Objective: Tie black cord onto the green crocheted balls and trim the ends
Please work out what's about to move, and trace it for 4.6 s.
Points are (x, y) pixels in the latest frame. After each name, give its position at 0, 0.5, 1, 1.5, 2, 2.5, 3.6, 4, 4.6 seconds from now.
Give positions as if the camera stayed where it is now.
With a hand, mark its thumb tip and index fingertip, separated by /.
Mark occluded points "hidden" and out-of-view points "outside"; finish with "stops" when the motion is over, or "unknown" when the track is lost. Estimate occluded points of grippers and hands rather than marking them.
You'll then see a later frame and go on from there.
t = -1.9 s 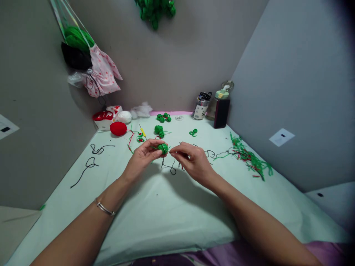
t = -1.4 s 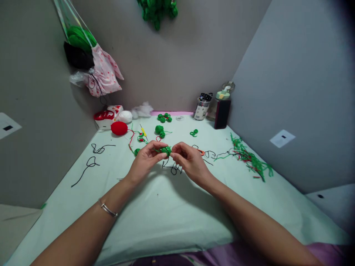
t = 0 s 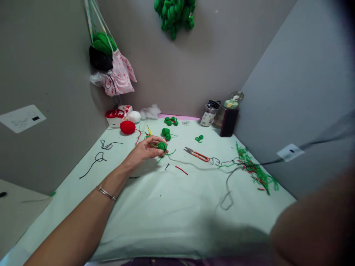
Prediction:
green crocheted ball: (162, 147) (165, 148) (166, 150) (168, 151) (169, 154) (174, 155) (177, 160) (175, 154) (169, 153)
left hand: (164, 151)/(164, 143) (165, 150)/(168, 141) (166, 153)/(167, 143) (169, 155)/(169, 146) (171, 158)/(169, 148) (173, 155)/(173, 150) (174, 162)/(174, 155) (174, 156)/(170, 152) (175, 157)/(168, 152)

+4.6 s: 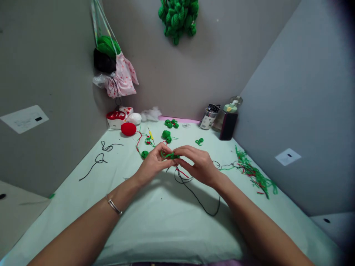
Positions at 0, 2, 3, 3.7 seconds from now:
green crocheted ball: (171, 156) (162, 145) (169, 149) (171, 152)
long black cord: (195, 197) (200, 174) (175, 181) (175, 181)
left hand: (178, 160)/(170, 155) (163, 145)/(163, 140) (170, 151)/(166, 146) (173, 154)/(167, 150)
right hand: (178, 159)/(172, 157) (252, 134)/(242, 133) (177, 159)/(176, 162) (175, 157)/(175, 160)

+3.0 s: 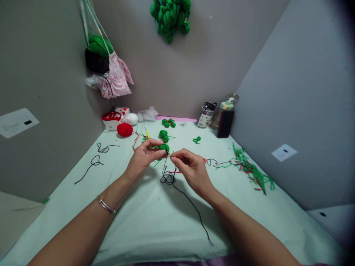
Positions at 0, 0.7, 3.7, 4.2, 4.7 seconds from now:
green crocheted ball: (164, 149) (166, 152) (162, 157) (165, 157) (165, 157)
long black cord: (171, 181) (171, 181) hidden (183, 175) (178, 175)
left hand: (165, 151)/(162, 145) (168, 154)/(162, 149) (167, 162)/(167, 159) (167, 158)/(167, 155) (167, 158)/(168, 155)

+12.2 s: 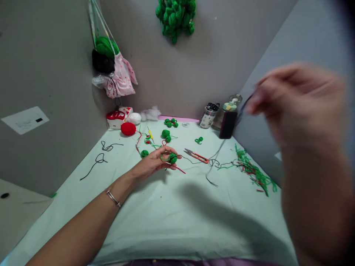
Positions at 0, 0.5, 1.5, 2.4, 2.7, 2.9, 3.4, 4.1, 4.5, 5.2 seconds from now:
metal yarn needle: hidden (179, 152) (181, 154) (179, 155) hidden hidden hidden (175, 156) (177, 153) (193, 148)
left hand: (173, 156)/(176, 155) (173, 157)/(174, 151) (173, 159)/(174, 151) (174, 159)/(174, 148) (176, 160)/(173, 150) (175, 160)/(173, 149) (176, 162)/(175, 153) (178, 166)/(179, 159) (179, 165)/(181, 162) (177, 164)/(176, 160)

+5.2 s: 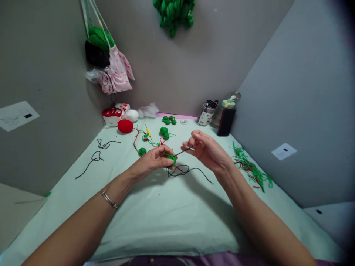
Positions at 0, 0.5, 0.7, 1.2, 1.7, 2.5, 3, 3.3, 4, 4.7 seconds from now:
green crocheted ball: (171, 160) (151, 154) (159, 154) (171, 164) (175, 171) (175, 157) (176, 160) (174, 156) (171, 150) (170, 151)
long black cord: (182, 169) (193, 157) (197, 152) (187, 163) (189, 167) (179, 170) (184, 168) (188, 167) (188, 169) (181, 168)
metal yarn needle: (191, 145) (188, 147) (186, 148) (183, 151) (193, 143) (184, 149) (188, 146) (190, 145) (189, 153) (178, 158)
left hand: (175, 162)/(174, 157) (155, 153)/(159, 151) (162, 150)/(168, 152) (173, 157)/(178, 163) (180, 163)/(183, 171) (163, 144)/(165, 146) (177, 163)/(179, 156) (177, 163)/(178, 154) (174, 155)/(172, 147) (174, 157)/(171, 149)

